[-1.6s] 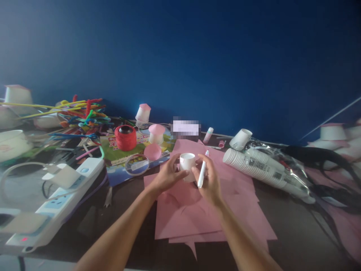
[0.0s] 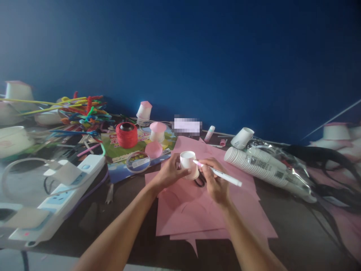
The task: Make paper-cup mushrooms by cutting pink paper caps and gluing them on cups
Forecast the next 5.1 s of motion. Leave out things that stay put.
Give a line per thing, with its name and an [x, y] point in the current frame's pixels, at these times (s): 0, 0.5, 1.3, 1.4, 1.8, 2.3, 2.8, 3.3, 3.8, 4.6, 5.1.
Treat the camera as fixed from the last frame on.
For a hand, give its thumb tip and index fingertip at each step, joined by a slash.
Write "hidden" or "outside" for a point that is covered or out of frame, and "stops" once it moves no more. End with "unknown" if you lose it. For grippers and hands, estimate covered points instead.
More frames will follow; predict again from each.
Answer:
white marker with pink tip: [218, 173] [217, 172] [219, 169] [219, 169] [220, 167] [217, 172] [214, 172] [219, 169] [222, 168] [219, 168] [218, 162]
right hand: [204, 167]/[199, 163] [204, 166]/[200, 162] [206, 164]/[202, 161] [208, 163]/[203, 160] [209, 161]/[204, 160] [204, 167]/[200, 164] [201, 168]/[196, 165] [207, 164]/[202, 163] [210, 162]/[205, 161] [208, 164]/[203, 162] [211, 157]/[210, 148]

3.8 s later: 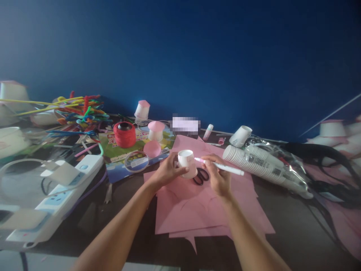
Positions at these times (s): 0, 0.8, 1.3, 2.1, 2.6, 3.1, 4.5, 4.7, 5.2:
white marker with pink tip: [219, 166] [217, 166] [216, 161] [207, 170] [220, 168] [212, 172] [212, 171] [214, 169] [215, 167]
right hand: [208, 161]/[203, 160] [206, 162]/[201, 160] [209, 155]/[208, 147] [198, 165]/[197, 154] [209, 161]/[203, 154] [201, 167]/[195, 160] [201, 166]/[195, 161] [203, 163]/[198, 159] [204, 164]/[199, 159]

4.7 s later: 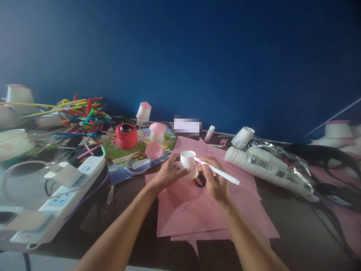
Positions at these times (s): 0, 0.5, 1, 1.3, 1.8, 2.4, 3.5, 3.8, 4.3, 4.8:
right hand: [205, 165]/[200, 160] [206, 165]/[200, 161] [207, 162]/[203, 159] [208, 162]/[204, 158] [202, 169]/[197, 163] [202, 167]/[197, 163] [209, 163]/[204, 160] [207, 164]/[202, 161] [208, 158]/[205, 151] [212, 161]/[210, 149]

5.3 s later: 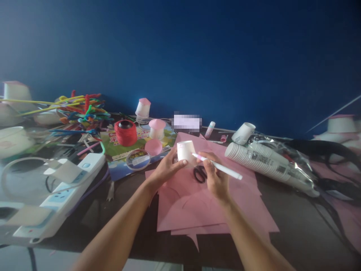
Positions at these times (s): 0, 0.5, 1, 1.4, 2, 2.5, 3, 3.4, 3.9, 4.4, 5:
white paper cup: [186, 154] [186, 153] [186, 153] [186, 153] [186, 154] [186, 153] [184, 152] [185, 152] [176, 143] stops
white marker with pink tip: [217, 166] [216, 167] [213, 167] [214, 168] [215, 166] [218, 162] [220, 161] [227, 161] [211, 161] [204, 162] [198, 165]
left hand: [188, 160]/[187, 147] [185, 156]/[186, 148] [183, 155]/[186, 148] [183, 154]/[186, 148] [184, 155]/[187, 148] [183, 155]/[187, 151] [181, 152]/[185, 151] [181, 153]/[183, 161] [169, 145]/[175, 149] stops
right hand: [206, 161]/[199, 155] [203, 162]/[198, 157] [201, 163]/[195, 158] [201, 165]/[195, 165] [203, 161]/[198, 157] [209, 157]/[204, 154] [208, 157]/[203, 158] [215, 155]/[209, 153] [205, 159]/[207, 144] [201, 164]/[203, 148] [197, 168]/[196, 151]

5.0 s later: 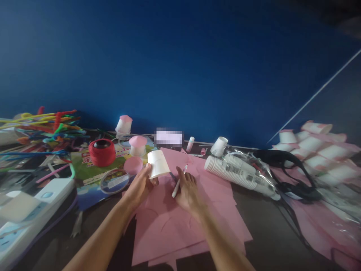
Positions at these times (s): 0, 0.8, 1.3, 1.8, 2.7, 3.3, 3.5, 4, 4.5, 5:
white paper cup: [159, 163] [144, 160] [146, 162] [162, 170] [167, 179] [157, 178] [157, 179] [163, 182] [165, 180] [163, 179]
white marker with pink tip: [179, 182] [183, 193] [184, 187] [176, 184] [186, 180] [196, 171] [194, 173] [195, 175] [191, 175] [187, 181]
left hand: [151, 165]/[157, 167] [135, 159]/[146, 160] [141, 162]/[150, 160] [165, 184]/[167, 175] [158, 174]/[172, 171] [147, 168]/[166, 169] [149, 170]/[165, 170] [156, 173]/[170, 172] [159, 173]/[170, 172] [156, 171]/[168, 170]
right hand: [178, 186]/[177, 168] [175, 189]/[170, 181] [179, 185]/[177, 170] [167, 186]/[171, 174] [176, 177]/[180, 170] [202, 164]/[193, 169] [200, 166]/[191, 172] [188, 170]/[183, 180] [184, 171]/[180, 182] [180, 175]/[176, 186]

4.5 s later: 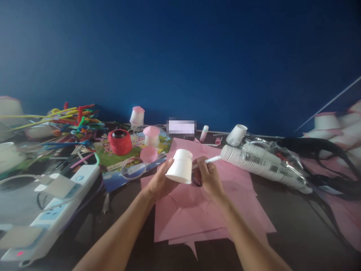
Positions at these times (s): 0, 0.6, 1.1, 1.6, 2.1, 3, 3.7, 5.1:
white paper cup: [180, 166] [178, 165] [173, 160] [169, 154] [175, 158] [165, 154] [148, 150] [163, 150]
white marker with teal band: [209, 145] [209, 145] [209, 145] [209, 145] [210, 143] [188, 179] [177, 184] [207, 160]
left hand: [174, 160]/[185, 159] [171, 158]/[183, 157] [166, 153]/[180, 150] [163, 153]/[170, 149] [170, 158]/[174, 155] [150, 151]/[166, 148] [138, 148]/[151, 150] [155, 150]/[162, 150]
right hand: [200, 158]/[196, 169] [195, 162]/[192, 172] [212, 154]/[206, 160] [207, 154]/[207, 160] [205, 145]/[203, 143] [182, 173]/[179, 178] [176, 183]/[172, 187] [209, 162]/[202, 150]

